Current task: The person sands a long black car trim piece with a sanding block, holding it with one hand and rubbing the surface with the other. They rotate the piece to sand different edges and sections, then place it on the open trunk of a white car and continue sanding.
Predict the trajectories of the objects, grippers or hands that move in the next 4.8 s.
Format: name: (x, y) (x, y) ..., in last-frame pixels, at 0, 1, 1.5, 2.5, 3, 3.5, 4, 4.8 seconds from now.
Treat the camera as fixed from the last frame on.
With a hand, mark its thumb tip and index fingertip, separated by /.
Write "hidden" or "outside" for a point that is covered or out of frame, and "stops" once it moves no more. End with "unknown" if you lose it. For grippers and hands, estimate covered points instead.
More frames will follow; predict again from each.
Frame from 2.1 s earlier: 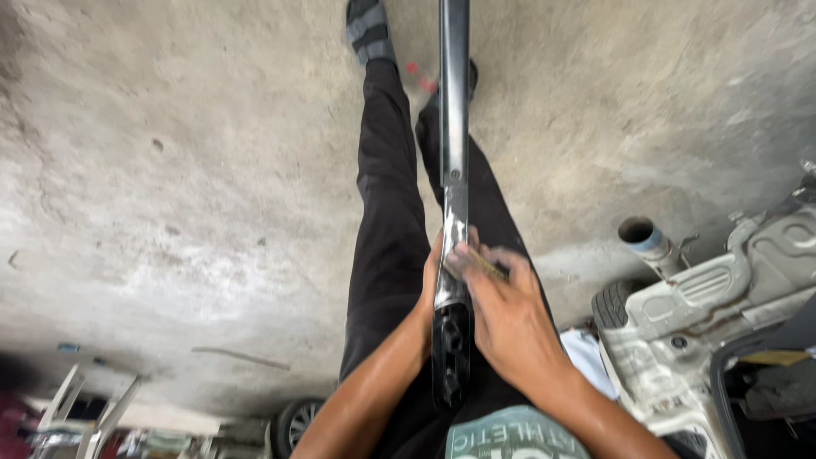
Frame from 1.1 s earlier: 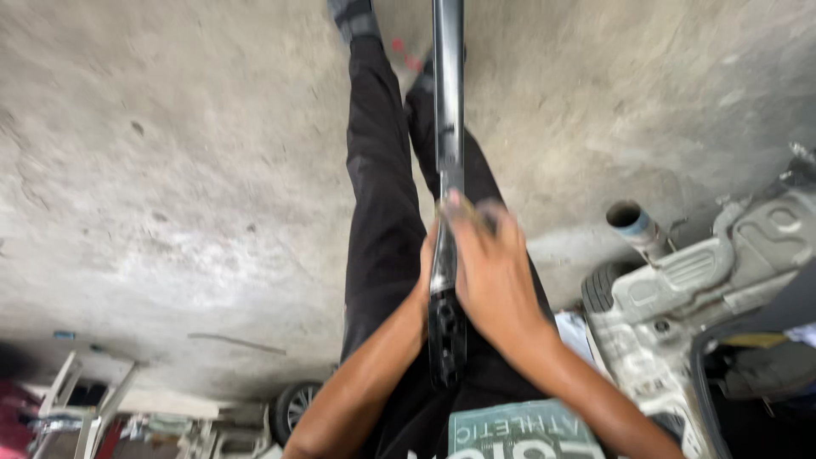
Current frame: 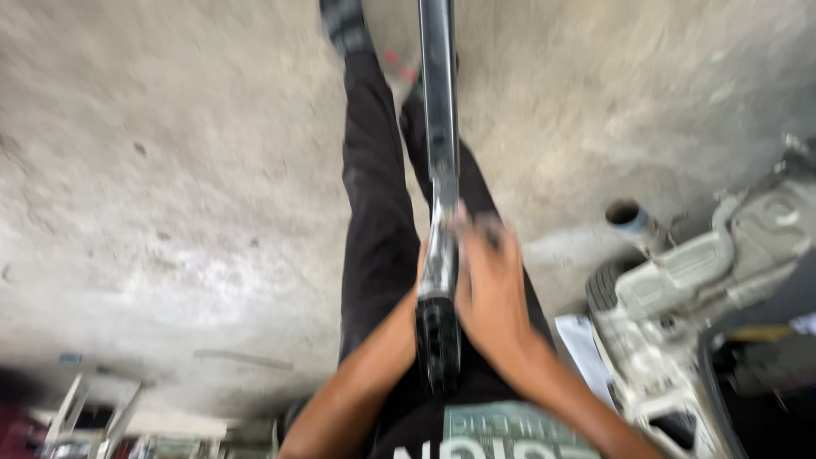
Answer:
long black car trim piece: (442, 159) (440, 165) (434, 164) (425, 155) (443, 148) (448, 153) (445, 166) (433, 160)
gray and yellow sanding block: (472, 227) (451, 227) (447, 226) (439, 218) (446, 194) (451, 199) (455, 220) (455, 239)
left hand: (445, 214)/(471, 224) (431, 242)/(470, 252) (426, 229)/(460, 239) (420, 233)/(456, 232) (441, 217)/(474, 214) (447, 225)/(478, 230) (450, 232)/(474, 251) (453, 241)/(473, 242)
right hand: (473, 266)/(460, 222) (455, 254)/(426, 214) (449, 248)/(426, 211) (441, 245)/(426, 197) (450, 239)/(440, 187) (455, 244)/(445, 193) (455, 250)/(440, 201) (452, 259)/(440, 213)

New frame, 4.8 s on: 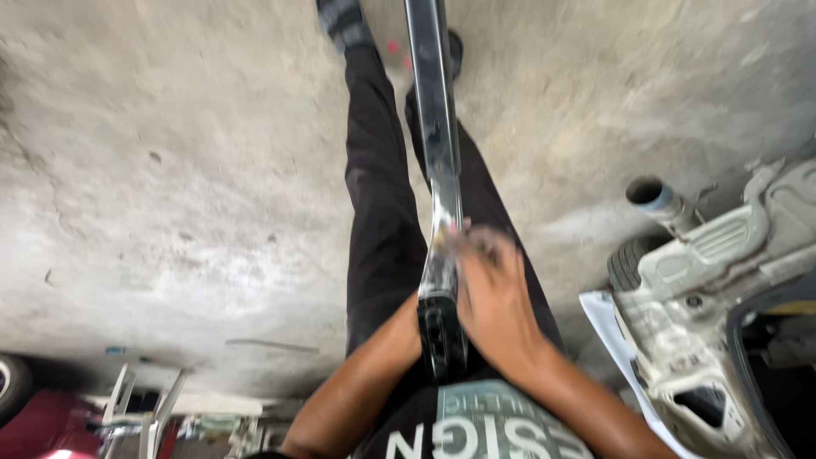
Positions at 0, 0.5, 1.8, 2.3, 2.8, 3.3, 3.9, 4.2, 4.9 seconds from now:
long black car trim piece: (440, 156) (436, 152) (436, 152) (431, 154) (424, 150) (435, 150) (421, 153) (409, 154) (383, 148)
gray and yellow sanding block: (463, 242) (469, 237) (460, 233) (453, 235) (448, 213) (448, 202) (454, 213) (454, 219) (464, 207)
left hand: (464, 237)/(484, 237) (470, 233)/(486, 230) (455, 239)/(475, 243) (441, 234)/(468, 243) (437, 239)/(457, 241) (460, 251)/(478, 253) (458, 241)/(473, 248) (448, 250)/(470, 241) (415, 267)/(415, 232)
right hand: (461, 262)/(446, 219) (466, 250)/(459, 206) (461, 244)/(443, 204) (461, 250)/(439, 213) (449, 242)/(437, 208) (450, 240)/(439, 211) (455, 251)/(445, 222) (450, 256)/(442, 213) (455, 216)/(449, 195)

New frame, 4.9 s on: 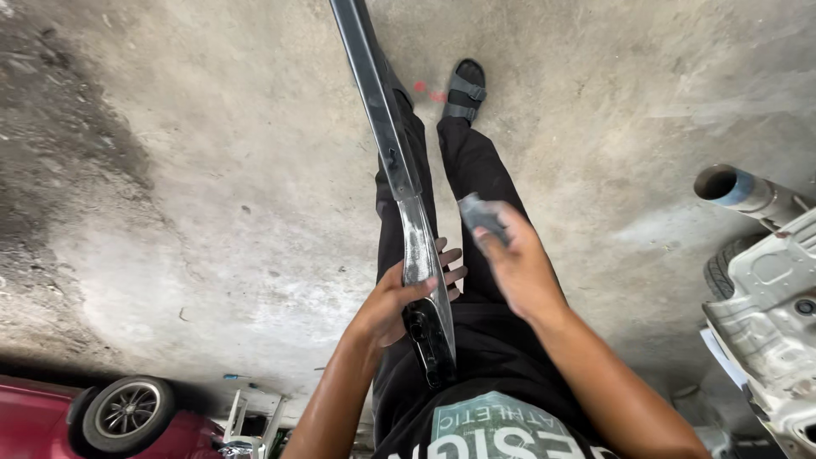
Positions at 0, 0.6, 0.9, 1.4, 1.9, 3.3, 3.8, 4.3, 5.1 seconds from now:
long black car trim piece: (399, 176) (365, 151) (343, 148) (339, 153) (334, 157) (339, 148) (337, 160) (349, 166) (329, 106)
gray and yellow sanding block: (482, 219) (384, 259) (372, 266) (377, 225) hidden hidden hidden hidden (515, 193)
left hand: (436, 279)/(440, 248) (381, 263)/(407, 270) (357, 265)/(387, 279) (354, 263)/(384, 288) (348, 262)/(379, 277) (355, 262)/(384, 271) (348, 266)/(378, 276) (353, 271)/(387, 272) (367, 276)/(406, 219)
right hand: (473, 229)/(467, 210) (387, 279)/(389, 233) (376, 288)/(371, 242) (379, 263)/(377, 217) (364, 257)/(370, 223) (365, 252)/(372, 219) (380, 273)/(368, 239) (375, 278)/(368, 241) (542, 181)/(520, 170)

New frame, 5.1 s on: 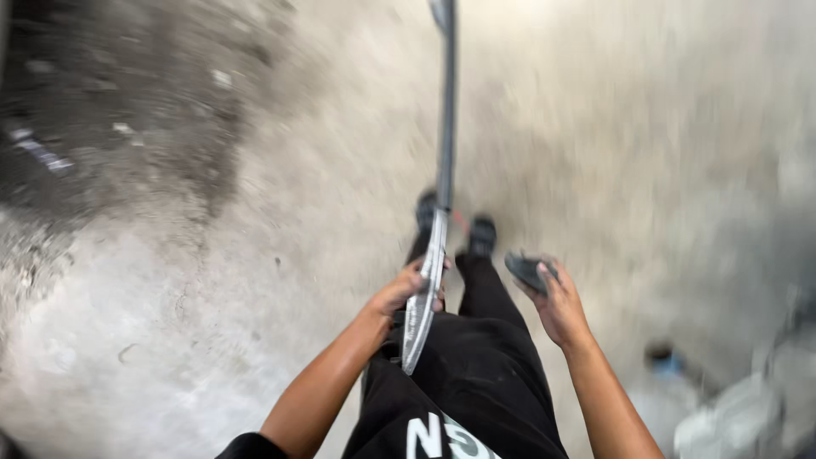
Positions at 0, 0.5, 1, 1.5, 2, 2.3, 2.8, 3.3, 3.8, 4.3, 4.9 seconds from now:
long black car trim piece: (445, 172) (443, 119) (440, 46) (438, 172) (436, 189) (428, 223) (407, 230) (402, 232) (398, 236) (421, 236) (437, 253)
gray and yellow sanding block: (525, 272) (511, 260) (495, 246) (476, 229) (484, 255) (478, 280) (459, 282) (434, 271) (426, 280) (439, 292) (453, 297)

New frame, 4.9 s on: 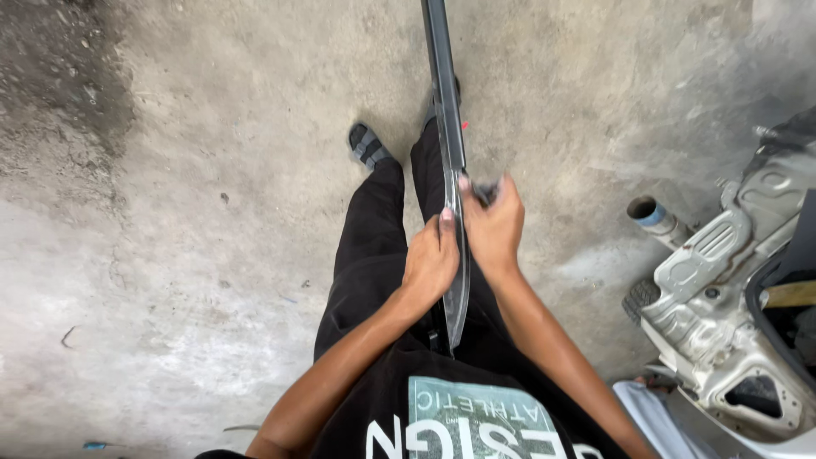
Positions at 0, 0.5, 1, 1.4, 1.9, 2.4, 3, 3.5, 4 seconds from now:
long black car trim piece: (451, 147) (448, 144) (447, 141) (445, 144) (443, 144) (438, 145) (376, 106) (231, 23) outside
gray and yellow sanding block: (485, 194) (479, 206) (481, 206) (473, 204) (477, 201) (471, 200) (527, 187) hidden hidden
left hand: (447, 212)/(450, 233) (448, 211)/(451, 234) (445, 205)/(449, 220) (439, 206)/(448, 222) (435, 207)/(447, 230) (432, 212)/(441, 227) (406, 219)/(395, 214) (265, 178)/(280, 159) (338, 159)/(347, 146)
right hand: (462, 179)/(480, 197) (453, 182)/(477, 200) (459, 186)/(480, 199) (447, 190)/(472, 202) (450, 176)/(473, 193) (443, 185)/(465, 203) (525, 166)/(518, 162) (204, 274)/(176, 197) unknown

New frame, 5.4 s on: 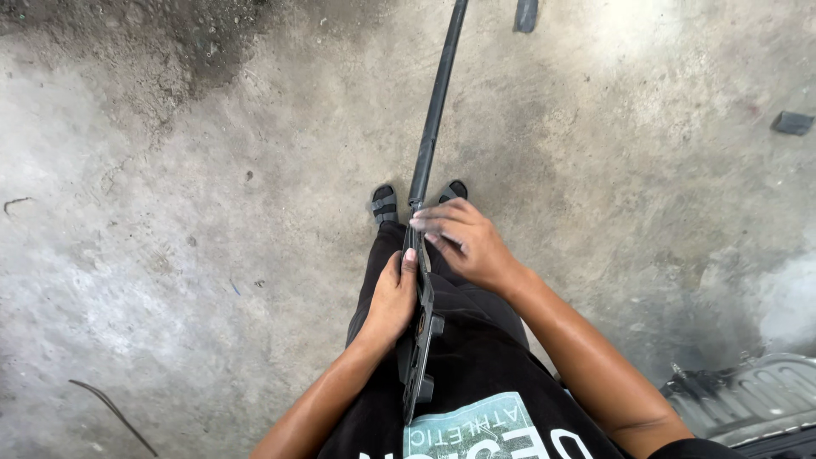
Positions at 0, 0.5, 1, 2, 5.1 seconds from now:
long black car trim piece: (422, 172) (424, 173) (421, 174) (408, 186) (371, 76)
gray and yellow sanding block: (435, 229) (440, 240) (434, 237) (437, 209) (443, 433)
left hand: (410, 248)/(418, 265) (416, 255)/(412, 262) (416, 260)/(406, 263) (398, 266)/(394, 272) (304, 172)/(316, 181)
right hand: (425, 233)/(415, 219) (442, 243)/(424, 237) (437, 238)/(418, 232) (447, 225)/(433, 214) outside/(409, 446)

